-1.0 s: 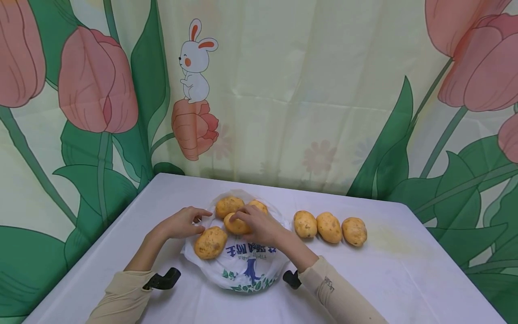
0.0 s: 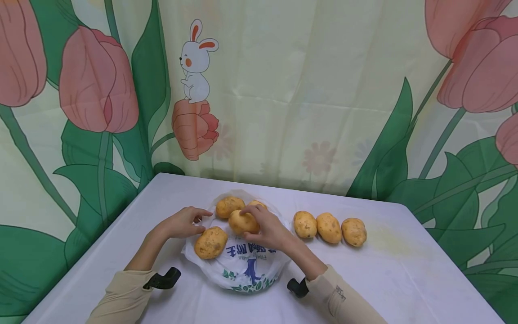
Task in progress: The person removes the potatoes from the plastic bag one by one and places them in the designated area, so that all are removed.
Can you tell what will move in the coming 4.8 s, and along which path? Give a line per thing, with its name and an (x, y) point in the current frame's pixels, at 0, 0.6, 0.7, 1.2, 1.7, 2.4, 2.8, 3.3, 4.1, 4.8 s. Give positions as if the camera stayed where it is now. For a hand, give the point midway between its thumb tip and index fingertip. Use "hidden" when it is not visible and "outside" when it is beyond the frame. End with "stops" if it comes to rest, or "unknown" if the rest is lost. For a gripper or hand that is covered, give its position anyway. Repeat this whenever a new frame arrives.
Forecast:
yellow potato: (243, 222) (250, 225) (251, 226) (258, 228) (271, 232) (291, 237) (299, 242) (305, 247) (307, 252) (308, 253)
right hand: (244, 225) (252, 226) (254, 227) (263, 228) (277, 232) (295, 237) (306, 240) (313, 245) (314, 250) (315, 243)

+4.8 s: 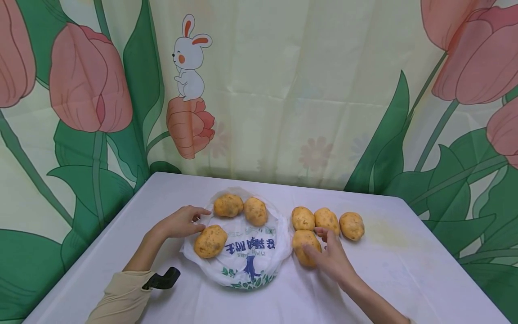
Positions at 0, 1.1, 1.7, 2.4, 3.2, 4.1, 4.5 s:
right hand: (313, 238) (276, 221) (248, 226) (226, 233) (212, 239) (212, 237) (217, 235)

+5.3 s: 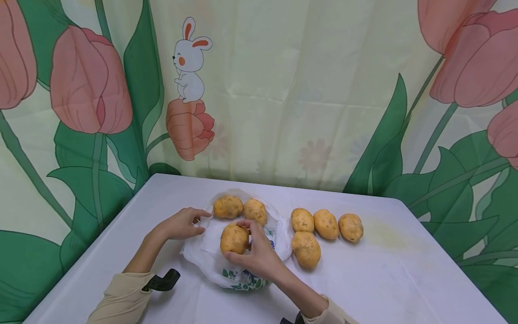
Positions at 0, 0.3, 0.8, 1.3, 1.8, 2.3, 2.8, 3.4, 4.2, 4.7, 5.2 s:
yellow potato: (234, 241) (241, 243) (256, 242) (274, 241) (287, 239) (297, 238) (310, 238) (326, 240) (335, 248) (334, 251) (333, 251)
right hand: (233, 240) (241, 242) (257, 242) (275, 242) (287, 242) (299, 244) (312, 243) (328, 243) (336, 251) (334, 254) (332, 253)

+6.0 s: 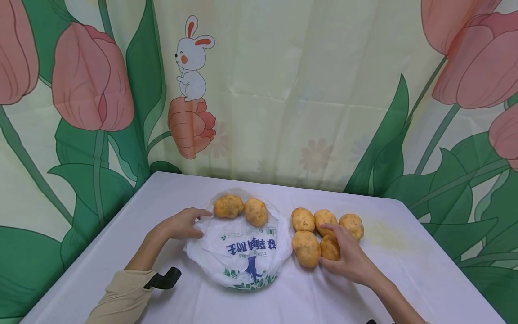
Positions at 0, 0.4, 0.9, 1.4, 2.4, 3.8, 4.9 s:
right hand: (322, 244) (310, 239) (296, 233) (281, 230) (264, 218) (255, 214) (255, 213)

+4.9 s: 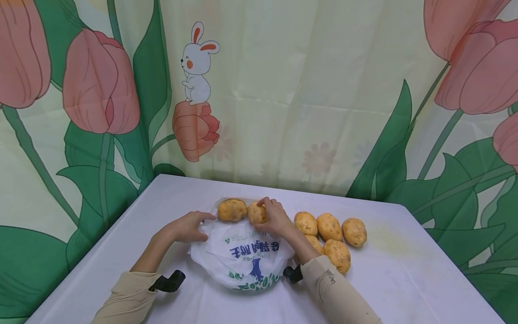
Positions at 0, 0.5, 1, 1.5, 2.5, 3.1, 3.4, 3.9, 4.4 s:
yellow potato: (258, 214) (260, 214) (262, 220) (267, 225) (284, 234) (294, 234) (299, 235) (307, 235) (318, 237)
right hand: (258, 217) (260, 216) (263, 223) (267, 230) (285, 239) (294, 240) (299, 241) (308, 242) (319, 242)

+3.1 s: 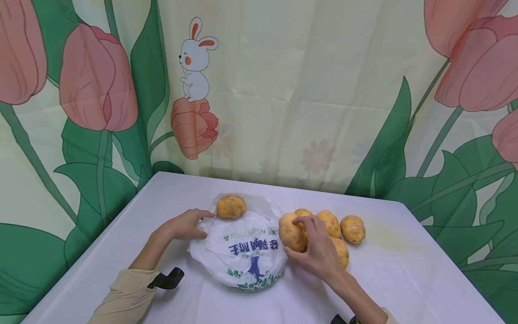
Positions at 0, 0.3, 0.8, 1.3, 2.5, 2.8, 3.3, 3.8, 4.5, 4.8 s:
yellow potato: (292, 231) (297, 232) (306, 232) (316, 233) (350, 238) (359, 241) (369, 246) (367, 255) (363, 260) (364, 260)
right hand: (293, 237) (298, 238) (306, 239) (318, 239) (354, 241) (362, 243) (371, 249) (369, 257) (365, 261) (364, 257)

